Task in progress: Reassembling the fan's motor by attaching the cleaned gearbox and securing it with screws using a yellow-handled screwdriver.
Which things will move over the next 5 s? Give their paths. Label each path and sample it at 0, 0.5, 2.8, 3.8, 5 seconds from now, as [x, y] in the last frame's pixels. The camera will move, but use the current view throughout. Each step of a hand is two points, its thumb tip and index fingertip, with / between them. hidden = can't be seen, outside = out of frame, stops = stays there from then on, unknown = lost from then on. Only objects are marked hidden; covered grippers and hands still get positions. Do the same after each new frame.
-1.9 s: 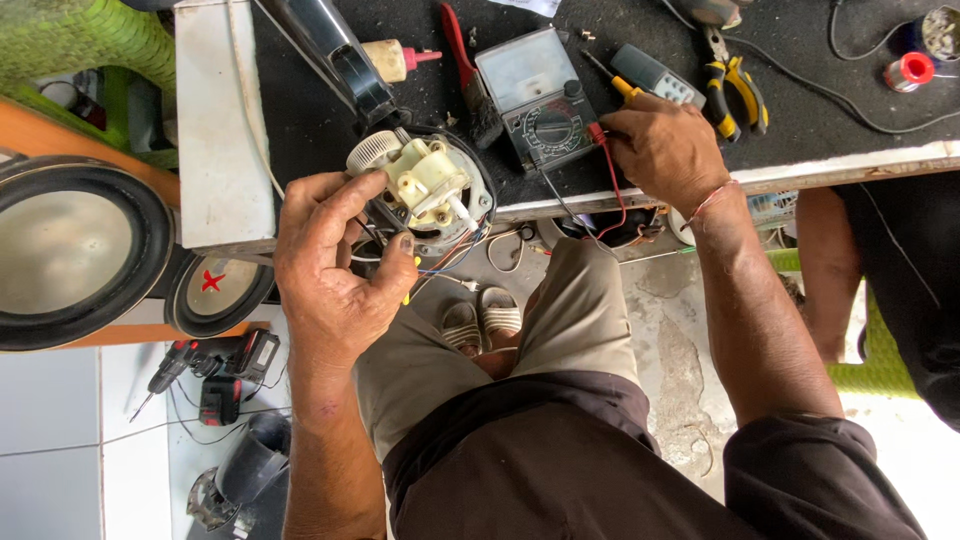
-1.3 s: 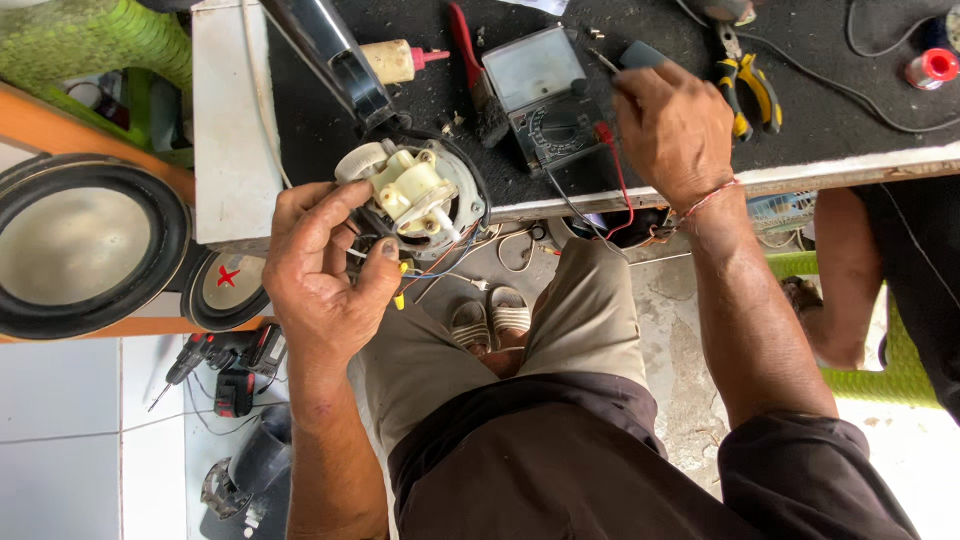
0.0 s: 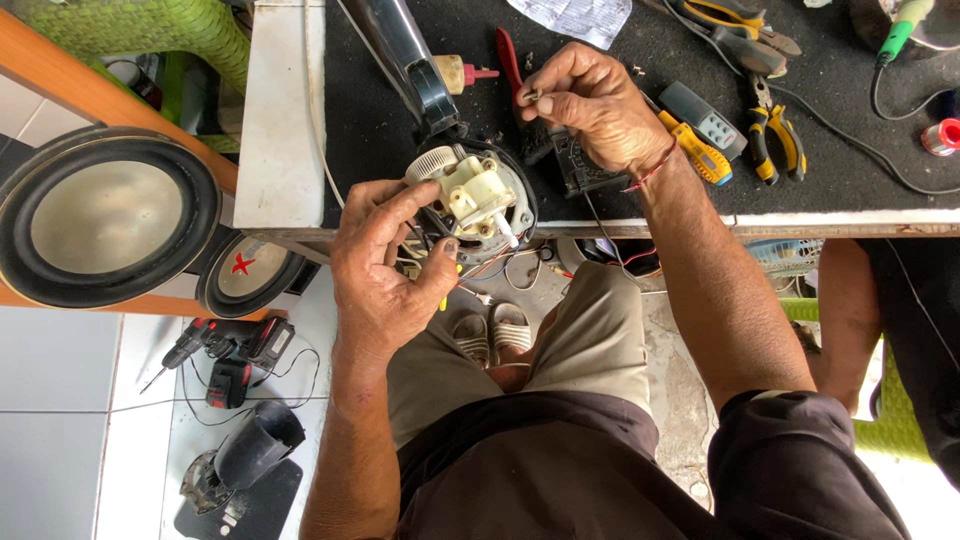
black fan with exposed motor and gearbox: [473, 191] [479, 187] [479, 186] [475, 189] [456, 178]
small metal screw: [530, 96] [547, 128] [594, 382] [500, 228] [435, 205]
left hand: [443, 241]/[439, 187] [449, 243]/[446, 182] [459, 238]/[442, 179] [458, 244]/[433, 179] [438, 240]/[413, 178]
right hand: [537, 105]/[541, 92] [547, 139]/[563, 126] [598, 434]/[561, 416] [517, 241]/[520, 235] [485, 211]/[441, 217]

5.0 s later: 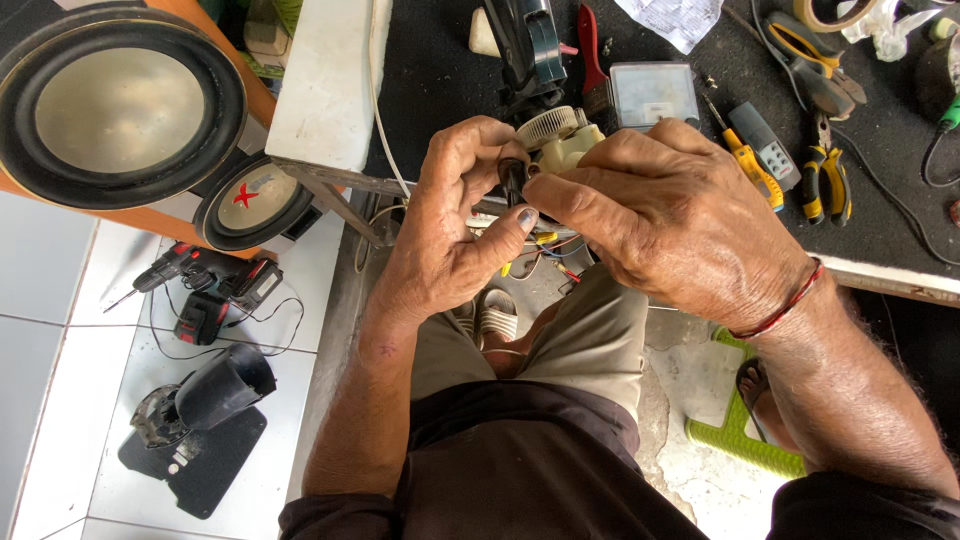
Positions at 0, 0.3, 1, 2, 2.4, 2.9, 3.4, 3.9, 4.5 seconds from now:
yellow-handled screwdriver: [749, 164] [749, 164] [749, 164] [800, 162] [884, 178] [874, 214] [838, 201] [723, 147] [674, 163]
black fan with exposed motor and gearbox: [561, 147] [555, 154] [567, 160] [587, 160] [587, 161] [581, 162] [579, 161] [566, 156] [558, 157]
left hand: [526, 210]/[511, 137] [525, 208]/[514, 140] [541, 206]/[530, 174] [536, 207]/[523, 150] [536, 211]/[518, 161] [536, 214]/[520, 160] stops
right hand: [583, 189]/[538, 186] [553, 211]/[547, 185] [593, 204]/[574, 166] [794, 179]/[816, 156] [904, 204]/[946, 165] [894, 246]/[943, 201] [798, 225]/[940, 121] [678, 180]/[735, 37] [624, 194]/[654, 40]

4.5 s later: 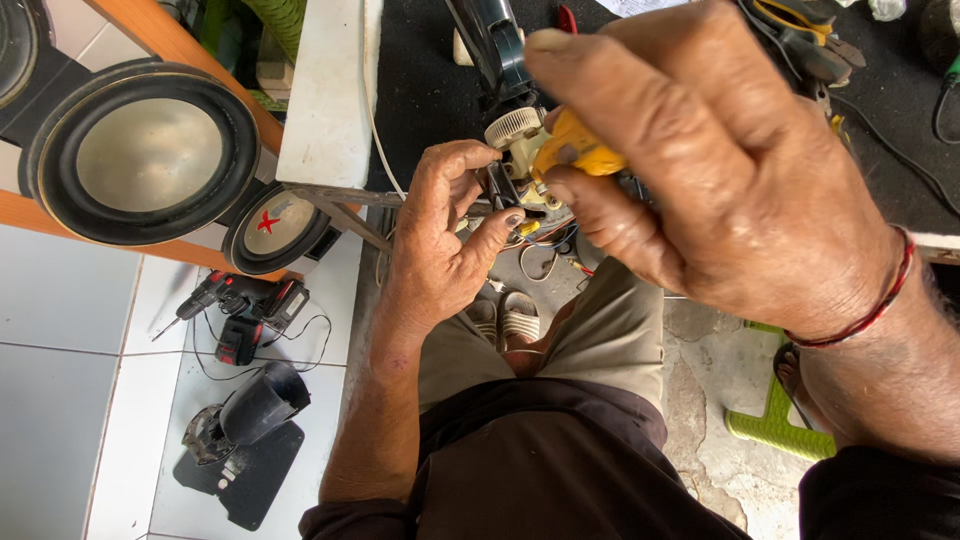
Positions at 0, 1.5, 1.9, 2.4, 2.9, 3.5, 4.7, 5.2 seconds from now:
yellow-handled screwdriver: [578, 147] [540, 120] [572, 95] [571, 105] [572, 108] [576, 108] [571, 91] [569, 101]
black fan with exposed motor and gearbox: [525, 154] [562, 156] [528, 159] [528, 158] [530, 160] [526, 134] [538, 160] [542, 185]
left hand: [510, 209]/[494, 158] [519, 206]/[497, 152] [523, 211]/[482, 151] [527, 213]/[479, 148] [531, 213]/[488, 149] [531, 210]/[493, 150] [538, 212]/[503, 149] [539, 211]/[495, 151]
right hand: [555, 180]/[554, 40] [479, 157]/[453, 13] [531, 154]/outside [531, 158]/outside [541, 155]/outside [523, 169]/outside [543, 137]/[518, 8] [541, 154]/[523, 31]

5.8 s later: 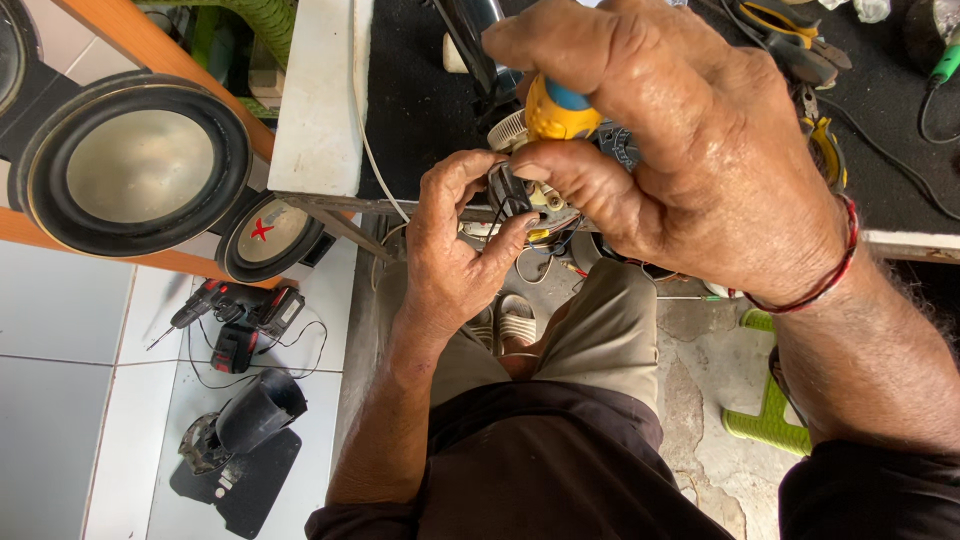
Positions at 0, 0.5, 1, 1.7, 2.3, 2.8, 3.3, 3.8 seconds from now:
yellow-handled screwdriver: [558, 111] [615, 164] [757, 290] [692, 287] [630, 286] [817, 181] [715, 167] [725, 170]
black fan with exposed motor and gearbox: [533, 192] [546, 156] [567, 156] [566, 157] [564, 156] [563, 162] [559, 158] [546, 164]
left hand: [527, 217]/[488, 163] [532, 218]/[493, 161] [547, 213]/[509, 154] [543, 214]/[508, 158] [541, 213]/[508, 160] [542, 216]/[506, 161] [540, 217]/[492, 160] [528, 223]/[482, 161]
right hand: [524, 154]/[512, 40] [578, 222]/[600, 97] [799, 323]/[887, 316] [713, 327]/[760, 325] [625, 358]/[669, 362] [859, 193]/[879, 190] [711, 180]/[736, 167] [731, 187]/[749, 169]

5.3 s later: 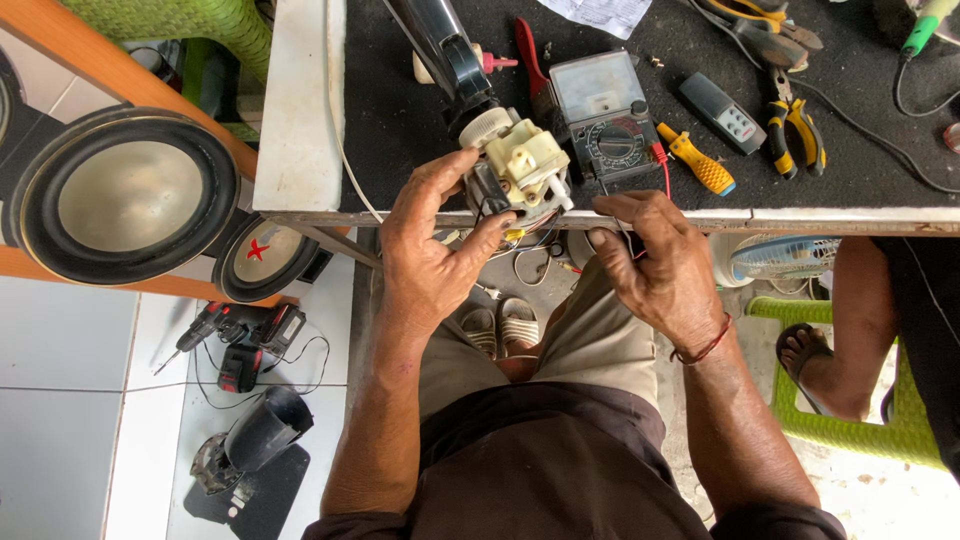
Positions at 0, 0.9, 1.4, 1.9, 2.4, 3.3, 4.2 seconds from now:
yellow-handled screwdriver: [694, 159] [689, 150] [705, 143] [697, 149] [869, 139] [526, 116] [452, 187]
black fan with exposed motor and gearbox: [521, 159] [516, 159] [516, 161] [515, 165] [522, 168] [503, 168] [486, 173]
left hand: [513, 214]/[470, 151] [509, 215]/[464, 158] [508, 215]/[460, 157] [512, 214]/[467, 159] [509, 217]/[474, 166] [502, 216]/[466, 161] [495, 224]/[467, 161]
right hand: [596, 232]/[598, 197] [684, 171]/[704, 143] [704, 172]/[720, 146] [703, 173]/[714, 152] [931, 167]/outside [502, 149]/[510, 11] [470, 213]/[419, 89]

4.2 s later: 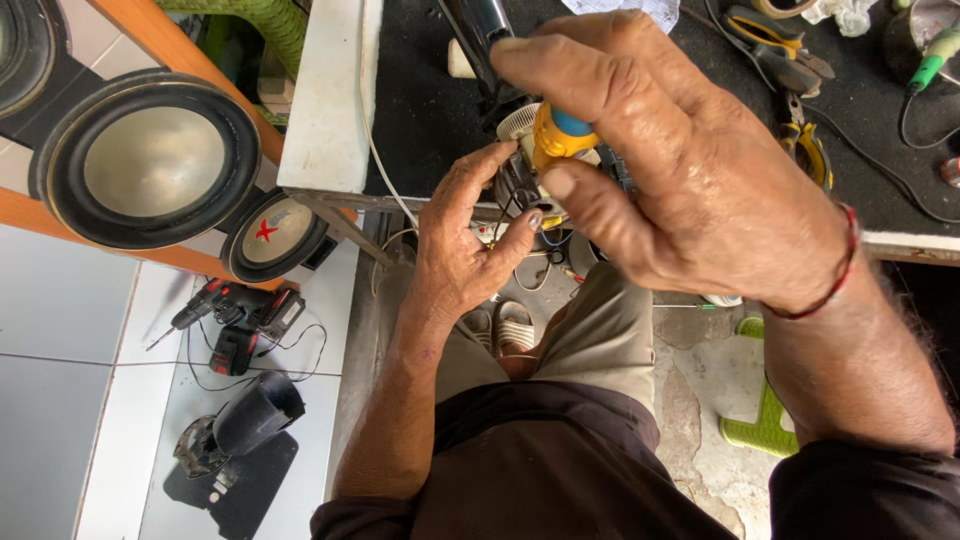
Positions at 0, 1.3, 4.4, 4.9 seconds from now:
yellow-handled screwdriver: [559, 135] [743, 129] [699, 118] hidden
black fan with exposed motor and gearbox: [528, 159] [555, 152] hidden hidden
small bottle with pink nozzle: [461, 58] [461, 58] [461, 58] [518, 16]
right hand: [551, 174]/[517, 53] [748, 131]/[778, 125] outside [536, 32]/[538, 32]

